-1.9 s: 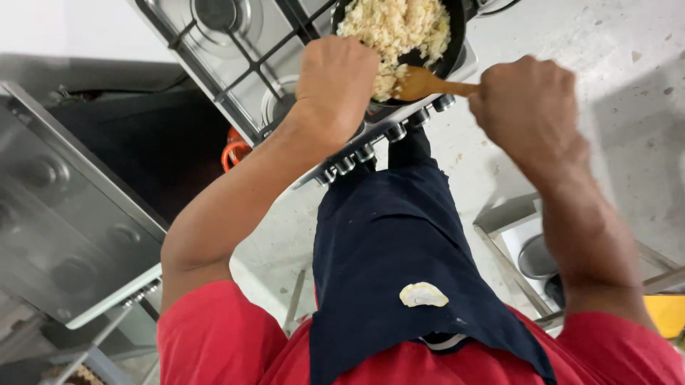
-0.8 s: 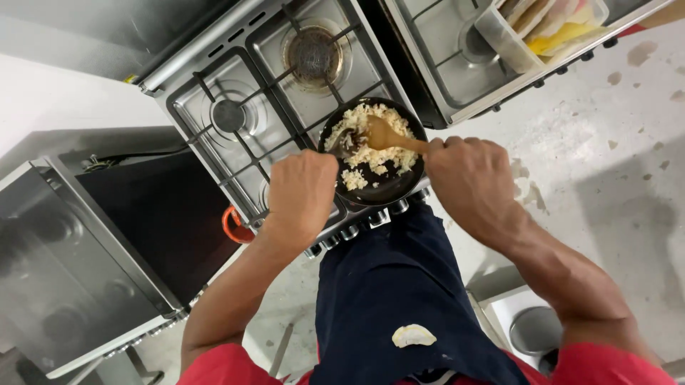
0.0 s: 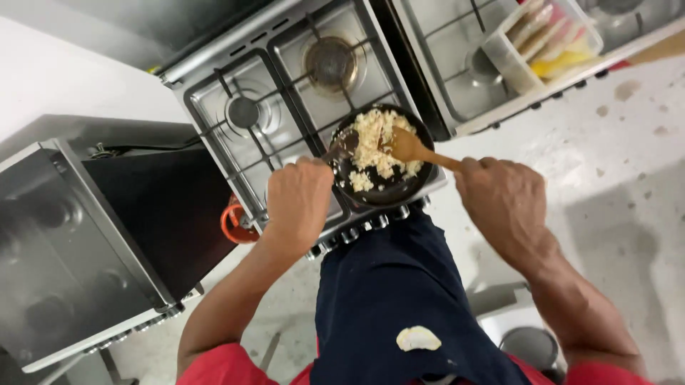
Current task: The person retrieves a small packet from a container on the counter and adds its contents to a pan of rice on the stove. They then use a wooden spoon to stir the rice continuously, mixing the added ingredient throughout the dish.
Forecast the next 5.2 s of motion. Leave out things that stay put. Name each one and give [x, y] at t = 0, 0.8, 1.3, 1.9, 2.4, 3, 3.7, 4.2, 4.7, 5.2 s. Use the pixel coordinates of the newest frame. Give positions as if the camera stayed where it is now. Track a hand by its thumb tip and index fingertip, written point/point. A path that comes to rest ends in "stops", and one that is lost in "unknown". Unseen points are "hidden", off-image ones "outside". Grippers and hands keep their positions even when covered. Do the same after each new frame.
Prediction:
light wooden spatula: [437, 158] [439, 210] [441, 183] [443, 154] [425, 176] [403, 188] [429, 183] [395, 122] [397, 106] [411, 115]
dark brown spoon: [338, 152] [320, 166] hidden hidden hidden [343, 173] [333, 193] [362, 209] [374, 200] [385, 192]
left hand: [308, 179]/[311, 180] [296, 189]/[297, 183] [321, 169]/[327, 175] [333, 145]/[335, 150] [322, 177]/[323, 182] [320, 191]/[325, 193] [309, 210]/[311, 212] [354, 227]/[361, 230] [369, 205]/[375, 207] [373, 217]/[379, 218]
right hand: [459, 174]/[473, 175] [464, 224]/[477, 238] [480, 195]/[481, 202] [469, 164]/[480, 168] [453, 186]/[464, 190] [431, 197]/[445, 211] [463, 180]/[473, 187] [431, 119]/[449, 121] [414, 76]/[424, 73] [430, 94]/[427, 83]

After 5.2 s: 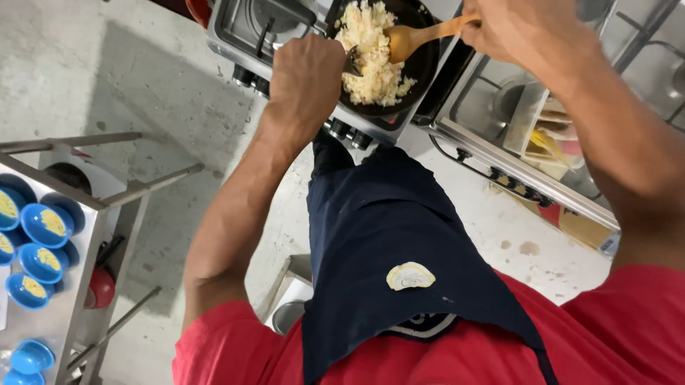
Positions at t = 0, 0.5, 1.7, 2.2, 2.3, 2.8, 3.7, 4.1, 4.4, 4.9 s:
light wooden spatula: [437, 31] [436, 52] outside [416, 1] [421, 7] [443, 42] [442, 72] [421, 111] [393, 110] [376, 106]
dark brown spoon: [349, 61] hidden [327, 39] [341, 25] [345, 27] [358, 63] [351, 20] [345, 23] [341, 26] [335, 30]
left hand: [318, 67]/[321, 75] [328, 92]/[330, 98] [310, 71]/[316, 81] [316, 63]/[322, 68] [319, 68]/[325, 69] [328, 99]/[332, 111] [322, 55]/[321, 62] [305, 15]/[312, 28] [309, 19]/[314, 25] [312, 16]/[313, 20]
right hand: [467, 30]/[475, 19] [472, 59]/[482, 62] outside outside [452, 0]/outside [493, 45]/[500, 53] [471, 81]/[485, 90] [447, 130]/[447, 149] [408, 150]/[403, 158] [380, 128]/[387, 141]

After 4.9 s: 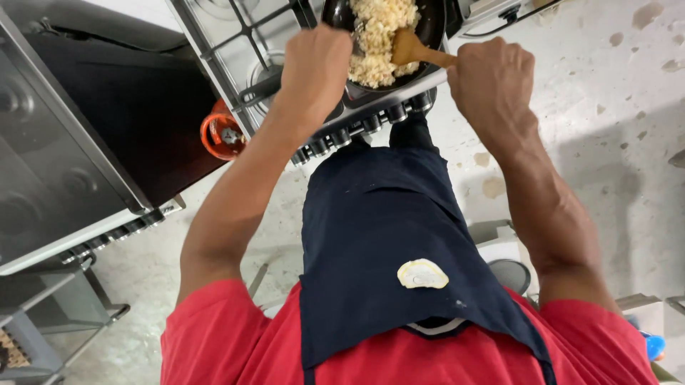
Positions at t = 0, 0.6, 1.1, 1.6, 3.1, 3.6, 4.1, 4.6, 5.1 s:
light wooden spatula: [433, 57] outside outside [438, 3] [446, 45] [426, 49] outside [459, 17] [429, 30]
dark brown spoon: [354, 45] [346, 16] [354, 10] [350, 6] [339, 54] [364, 53] outside [333, 22] [351, 41]
left hand: [331, 56]/[333, 58] [325, 58]/[328, 60] [337, 43]/[341, 47] [327, 49]/[330, 53] [306, 73]/[312, 73] [331, 68]/[333, 72] [336, 24]/[336, 30] [296, 51]/[297, 53] [322, 71]/[323, 77]
right hand: [457, 66]/[473, 69] [488, 1]/[501, 20] outside/[489, 13] [472, 5]/[493, 14] [507, 44]/[507, 54] [467, 34]/[469, 36] outside/[486, 13] outside/[509, 9] [462, 39]/[485, 51]

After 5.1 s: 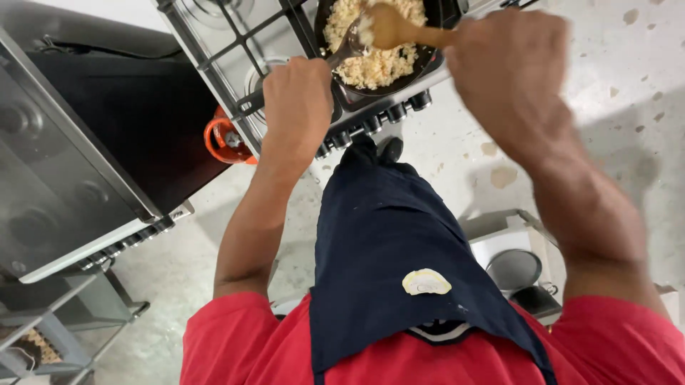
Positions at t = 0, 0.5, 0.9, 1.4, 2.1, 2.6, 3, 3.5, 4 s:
light wooden spatula: [421, 35] [422, 53] [420, 22] [431, 10] [439, 12] [436, 19] [439, 29] [434, 41] [426, 59]
dark brown spoon: [342, 50] [342, 58] [331, 48] [326, 37] [345, 31] [337, 55] [334, 70] [333, 60] [333, 61]
left hand: [315, 81]/[316, 88] [315, 93]/[315, 97] [306, 91]/[308, 89] [300, 81]/[304, 58] [321, 81]/[319, 49] [315, 104]/[315, 80] [319, 112]/[316, 96] [317, 96]/[316, 80] [313, 104]/[313, 81]
right hand: [454, 44]/[479, 54] [459, 49]/[484, 65] [449, 32]/[471, 43] [466, 20]/[488, 38] [469, 21]/[494, 28] [470, 26]/[496, 34] [475, 46]/[497, 52] [461, 74]/[472, 76] [460, 78]/[471, 77]

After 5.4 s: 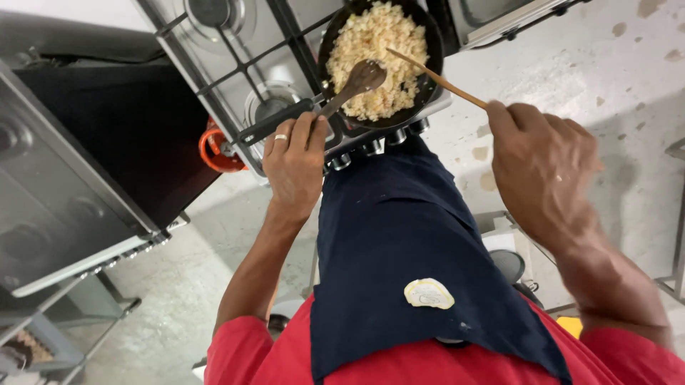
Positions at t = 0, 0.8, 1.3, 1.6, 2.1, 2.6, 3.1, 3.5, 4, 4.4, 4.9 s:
light wooden spatula: [453, 89] [472, 86] [469, 103] [469, 111] [410, 116] [414, 113] [419, 112] [420, 113] [418, 130] [413, 141] [402, 62]
dark brown spoon: [337, 101] [319, 101] [345, 95] [342, 91] [333, 113] [319, 117] [328, 101] [334, 104] [354, 87] [345, 111] [329, 123]
left hand: [319, 132]/[320, 118] [297, 143]/[298, 131] [332, 133]/[325, 120] [331, 126]/[325, 112] [311, 142]/[312, 128] [298, 138]/[300, 127] [301, 134]/[305, 120] [310, 141]/[306, 128] [333, 127]/[325, 114] [324, 140]/[318, 127] [303, 157]/[298, 148]
right hand: [498, 120]/[492, 106] [501, 95]/[495, 91] [493, 119]/[485, 110] [498, 133]/[488, 123] [437, 149]/[437, 139] [434, 146]/[436, 136] [427, 155]/[431, 145] [429, 146]/[435, 136] [432, 161]/[433, 147] [439, 168]/[442, 158] [434, 79]/[434, 72]

